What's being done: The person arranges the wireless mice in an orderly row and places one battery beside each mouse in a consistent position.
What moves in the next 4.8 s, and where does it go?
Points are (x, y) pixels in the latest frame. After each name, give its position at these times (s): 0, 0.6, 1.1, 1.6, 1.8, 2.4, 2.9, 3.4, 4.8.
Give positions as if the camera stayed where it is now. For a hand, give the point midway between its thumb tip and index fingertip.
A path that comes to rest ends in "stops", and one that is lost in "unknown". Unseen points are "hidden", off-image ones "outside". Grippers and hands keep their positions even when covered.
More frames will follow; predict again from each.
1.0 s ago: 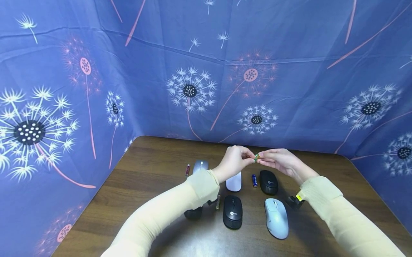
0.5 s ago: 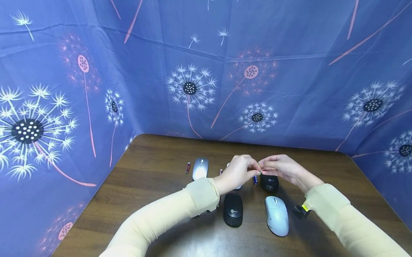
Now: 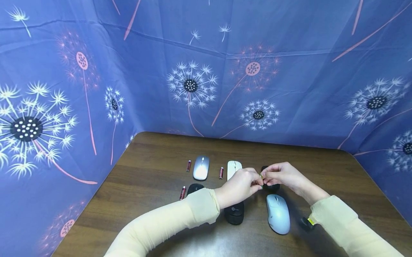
left hand: (267, 188) (267, 201) (265, 208) (265, 210) (264, 211) (264, 212) (264, 213) (262, 213) (235, 186)
right hand: (267, 176) (265, 190) (266, 194) (265, 198) (265, 198) (265, 201) (264, 201) (264, 201) (281, 183)

